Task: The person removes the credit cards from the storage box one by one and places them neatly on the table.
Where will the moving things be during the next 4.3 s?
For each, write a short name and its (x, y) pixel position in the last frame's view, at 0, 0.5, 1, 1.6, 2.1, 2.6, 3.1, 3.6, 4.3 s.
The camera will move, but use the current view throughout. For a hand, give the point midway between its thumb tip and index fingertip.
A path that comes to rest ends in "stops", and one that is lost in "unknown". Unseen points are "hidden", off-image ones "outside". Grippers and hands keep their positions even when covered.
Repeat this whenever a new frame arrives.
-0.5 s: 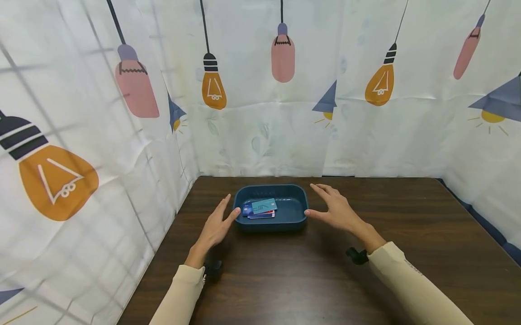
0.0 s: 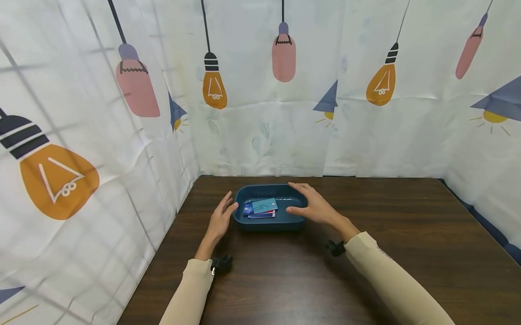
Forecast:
right hand: (280, 198) (268, 196) (263, 197) (258, 200) (259, 204) (260, 206) (261, 208) (261, 207) (262, 201)

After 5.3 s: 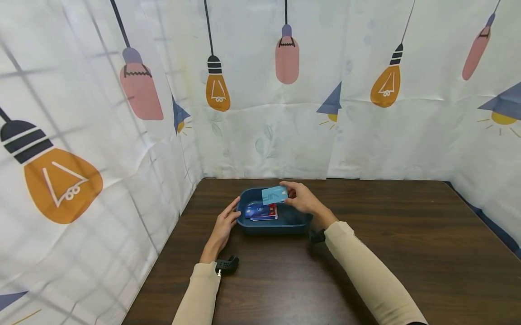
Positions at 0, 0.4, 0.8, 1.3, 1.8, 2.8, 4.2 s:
light blue VIP card: (275, 195) (282, 192) (289, 192) (300, 190) (310, 190) (326, 193) (327, 198)
right hand: (274, 193) (282, 190) (289, 189) (300, 188) (311, 188) (328, 192) (328, 198)

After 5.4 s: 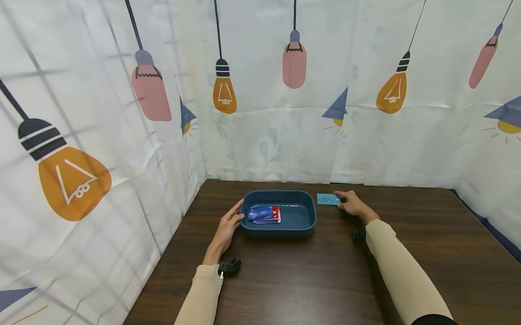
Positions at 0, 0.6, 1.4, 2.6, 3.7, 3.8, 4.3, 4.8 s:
right hand: (330, 200) (329, 198) (328, 196) (331, 193) (274, 198) (271, 199) (259, 205) (258, 210)

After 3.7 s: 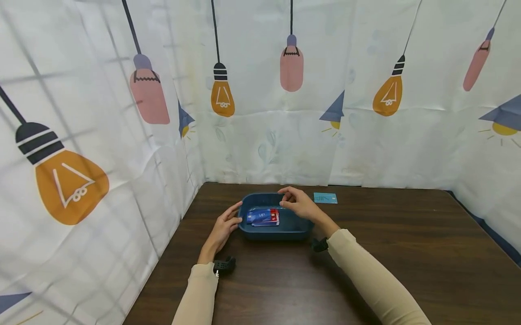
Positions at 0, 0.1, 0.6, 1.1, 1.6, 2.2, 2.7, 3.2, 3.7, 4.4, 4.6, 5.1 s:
dark blue VIP card: (259, 216) (259, 216) (259, 216) (259, 216) (259, 215) (259, 215) (258, 215) (259, 212) (260, 210) (260, 208) (260, 206) (265, 203)
right hand: (272, 200) (269, 201) (257, 207) (256, 212) (258, 215) (258, 217) (258, 217) (258, 212) (258, 209) (257, 206) (258, 204) (264, 201)

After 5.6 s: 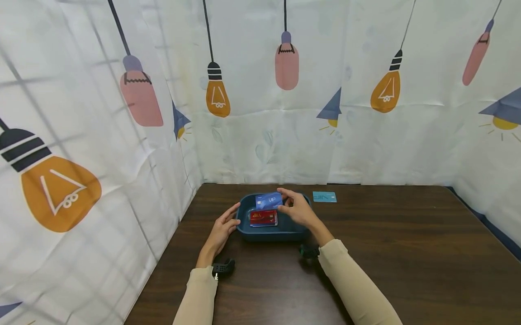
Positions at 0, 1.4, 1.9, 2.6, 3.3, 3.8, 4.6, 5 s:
dark blue VIP card: (269, 201) (291, 195) (299, 193) (315, 189) (328, 192) (333, 198) (345, 202) (350, 203)
right hand: (269, 199) (292, 194) (301, 192) (317, 188) (331, 193) (336, 198) (348, 201) (353, 203)

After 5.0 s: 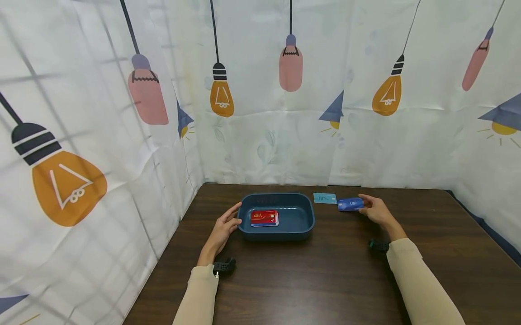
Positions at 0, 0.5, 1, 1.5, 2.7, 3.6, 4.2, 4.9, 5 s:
right hand: (354, 204) (355, 204) (354, 202) (353, 201) (351, 200) (353, 198) (329, 190) (281, 200) (276, 201)

